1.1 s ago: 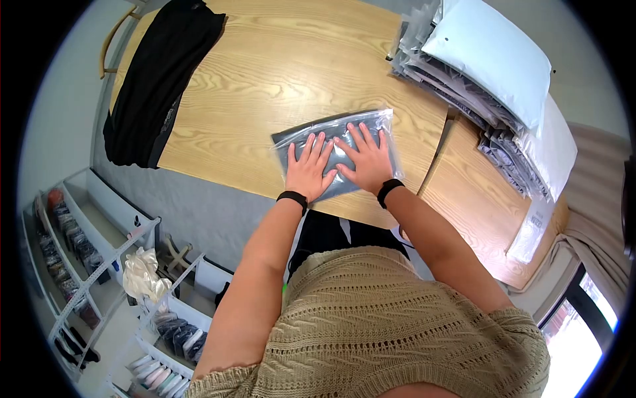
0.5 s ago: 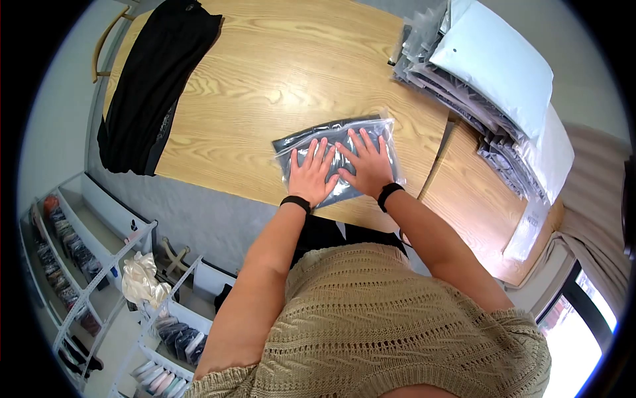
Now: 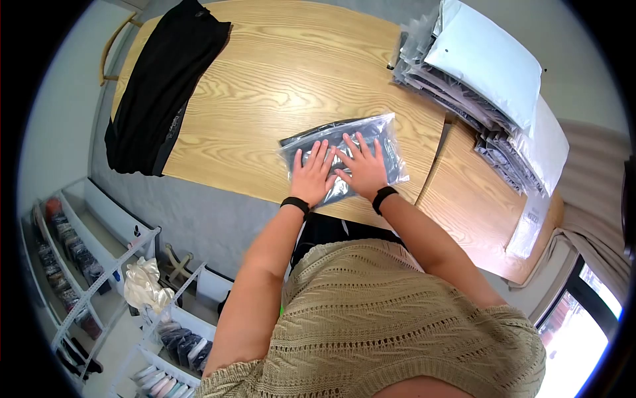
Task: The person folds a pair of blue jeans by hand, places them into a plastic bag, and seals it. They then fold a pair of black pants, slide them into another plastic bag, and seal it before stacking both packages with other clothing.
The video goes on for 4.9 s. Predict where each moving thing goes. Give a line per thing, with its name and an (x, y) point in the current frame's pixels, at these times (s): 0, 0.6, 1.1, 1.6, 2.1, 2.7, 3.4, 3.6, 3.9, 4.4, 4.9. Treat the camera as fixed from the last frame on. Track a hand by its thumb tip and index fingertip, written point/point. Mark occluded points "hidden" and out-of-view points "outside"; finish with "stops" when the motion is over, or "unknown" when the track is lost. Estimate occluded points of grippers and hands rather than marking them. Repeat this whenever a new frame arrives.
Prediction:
dark folded garment in clear plastic bag: (343, 159) (344, 154) (347, 154) (351, 169) (337, 165) (351, 165) (351, 163) (351, 162) (351, 162) (350, 167) (349, 167)
left hand: (334, 174)/(333, 146) (335, 172)/(334, 143) (331, 205)/(333, 183) (309, 205)/(319, 188) (282, 189)/(274, 162) (304, 175)/(293, 180) (346, 179)/(356, 155) (346, 178)/(354, 153) (346, 178)/(354, 154) (301, 157)/(295, 146) (306, 184)/(303, 176)
right hand: (340, 167)/(338, 146) (339, 169)/(337, 143) (393, 182)/(390, 164) (399, 195)/(399, 171) (385, 171)/(391, 148) (405, 159)/(408, 154) (361, 182)/(357, 159) (360, 180)/(357, 157) (360, 180)/(357, 157) (397, 169)/(409, 154) (391, 186)/(393, 171)

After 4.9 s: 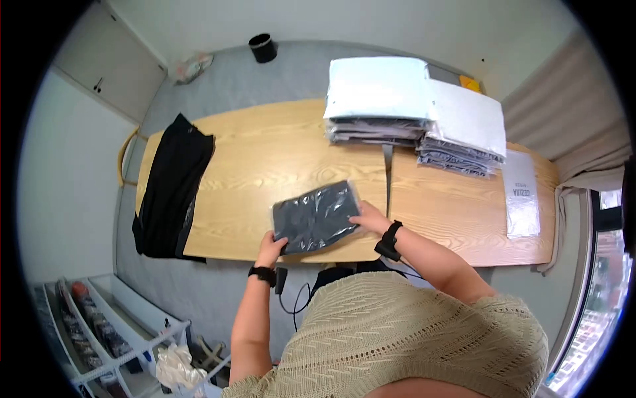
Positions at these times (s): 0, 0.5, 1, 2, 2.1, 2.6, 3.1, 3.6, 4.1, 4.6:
dark folded garment in clear plastic bag: (316, 217) (351, 81) (387, 79) stops
black elastic-waist pants: (170, 189) (170, 189) (170, 189) (169, 192) (171, 193) (190, 193) (202, 205) (272, 231) (283, 253) (351, 261)
left hand: (286, 236)/(283, 232) (293, 110)/(291, 98) (338, 87)/(330, 79) (188, 229)/(185, 222) (184, 229)/(180, 220) (187, 195)/(181, 192) (198, 206)/(199, 200) (213, 210)/(200, 201) (238, 246)/(232, 232) (302, 287)/(300, 280)
right hand: (350, 219)/(350, 208) (427, 103)/(430, 86) (438, 90)/(445, 84) (387, 159)/(384, 149) (376, 163)/(373, 155) (290, 182)/(288, 177) (237, 192)/(238, 196) (274, 213)/(272, 213) (270, 238)/(266, 233) (379, 302)/(371, 283)

